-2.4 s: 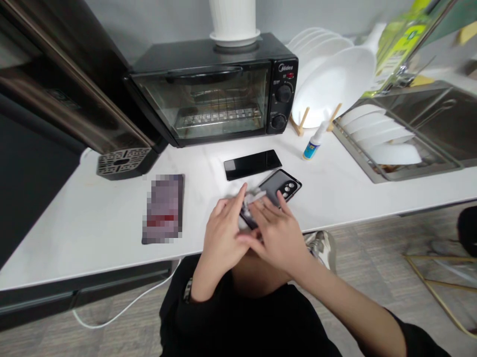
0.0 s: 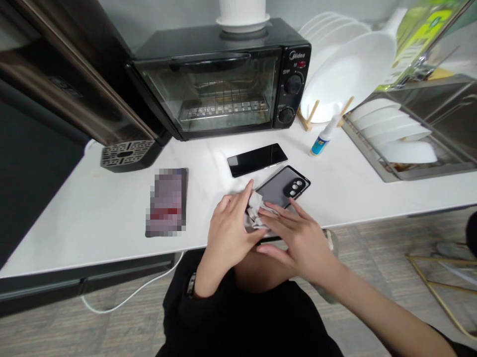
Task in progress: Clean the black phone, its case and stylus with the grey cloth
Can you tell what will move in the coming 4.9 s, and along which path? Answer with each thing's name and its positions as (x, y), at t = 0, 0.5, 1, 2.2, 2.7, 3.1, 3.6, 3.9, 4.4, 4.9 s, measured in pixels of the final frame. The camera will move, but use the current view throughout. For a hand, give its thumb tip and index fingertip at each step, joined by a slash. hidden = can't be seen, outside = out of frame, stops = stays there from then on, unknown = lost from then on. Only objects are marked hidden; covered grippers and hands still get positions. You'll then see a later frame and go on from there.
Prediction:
grey cloth: (256, 208) (251, 207) (252, 203) (252, 205) (255, 204) (278, 177) (283, 181) (252, 205) (250, 205) (269, 191)
right hand: (254, 250)/(258, 216) (236, 256)/(247, 211) (235, 252)/(250, 202) (239, 250)/(250, 209) (242, 237)/(252, 202) (267, 202)/(277, 178) (276, 204)/(282, 179) (240, 248)/(248, 208) (236, 238)/(249, 201) (251, 224)/(265, 189)

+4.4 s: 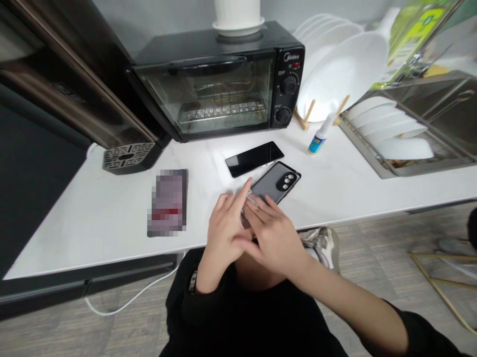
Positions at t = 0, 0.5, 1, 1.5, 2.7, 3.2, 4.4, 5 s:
grey cloth: (249, 204) (267, 189) (264, 185) (265, 187) (254, 201) (252, 206) (255, 206) (265, 198)
left hand: (255, 218)/(251, 180) (262, 218)/(255, 180) (262, 220)/(254, 180) (262, 219)/(253, 180) (259, 218)/(248, 178) (258, 219)/(249, 180) (262, 221)/(250, 179) (266, 222)/(251, 180)
right hand: (235, 236)/(248, 200) (250, 222)/(263, 188) (252, 225)/(263, 189) (248, 225)/(263, 185) (246, 252)/(255, 199) (239, 252)/(249, 204) (254, 237)/(255, 202) (268, 223)/(267, 196)

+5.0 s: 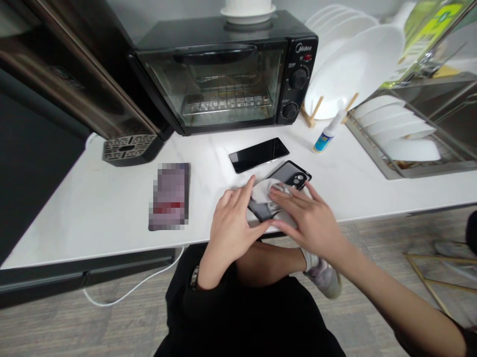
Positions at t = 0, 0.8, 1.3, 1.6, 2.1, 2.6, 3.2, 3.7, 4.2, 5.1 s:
grey cloth: (269, 194) (257, 204) (256, 204) (286, 170) (285, 173) (279, 176) (290, 176) (285, 182) (264, 204) (274, 183)
right hand: (272, 219)/(271, 193) (244, 247)/(254, 200) (241, 256)/(252, 203) (270, 202)/(277, 174) (265, 208)/(273, 178) (259, 212)/(271, 180) (272, 205)/(281, 178) (282, 213)/(282, 187) (257, 242)/(260, 206) (253, 221)/(267, 188)

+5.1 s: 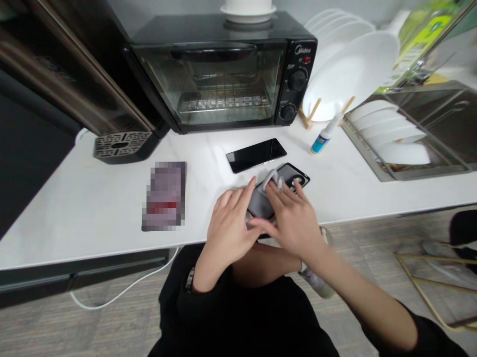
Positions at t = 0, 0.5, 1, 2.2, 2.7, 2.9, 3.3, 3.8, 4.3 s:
grey cloth: (271, 183) (289, 174) (296, 176) (283, 175) (290, 172) (257, 204) (272, 192) (258, 204) (257, 206)
right hand: (250, 221)/(265, 188) (273, 200)/(282, 176) (278, 202)/(283, 178) (260, 208)/(270, 182) (269, 202)/(277, 178) (238, 253)/(249, 207) (254, 236)/(267, 195) (245, 243)/(260, 201) (238, 251)/(252, 205)

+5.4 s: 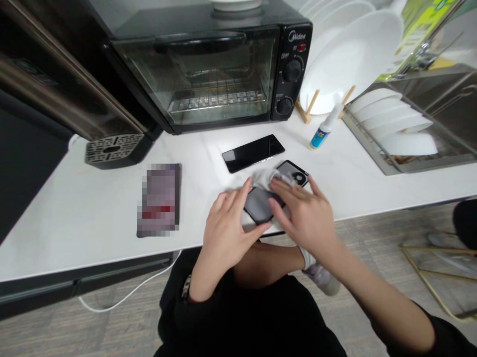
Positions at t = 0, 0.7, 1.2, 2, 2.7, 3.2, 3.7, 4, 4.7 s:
grey cloth: (269, 182) (289, 174) (289, 172) (261, 200) (278, 175) (265, 181) (285, 172) (265, 190) (285, 169)
right hand: (269, 204)/(266, 189) (274, 200)/(275, 181) (270, 197)/(274, 177) (254, 237)/(257, 201) (259, 215)/(269, 182) (248, 227)/(261, 185) (269, 215)/(278, 178) (258, 235)/(261, 193) (266, 208)/(278, 174)

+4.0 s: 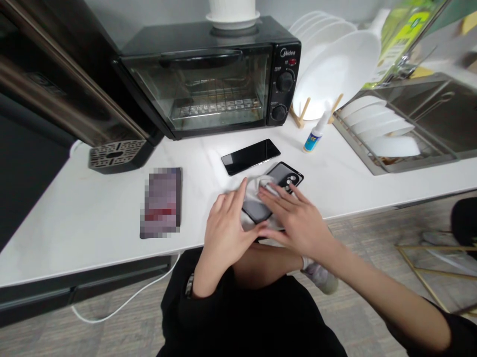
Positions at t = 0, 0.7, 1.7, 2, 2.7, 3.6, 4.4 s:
grey cloth: (262, 190) (280, 170) (280, 179) (251, 203) (282, 179) (256, 204) (276, 170)
right hand: (256, 232)/(259, 193) (264, 207)/(274, 175) (267, 217)/(273, 184) (243, 259)/(248, 205) (273, 211)/(273, 183) (249, 259)/(249, 211) (264, 201)/(269, 175)

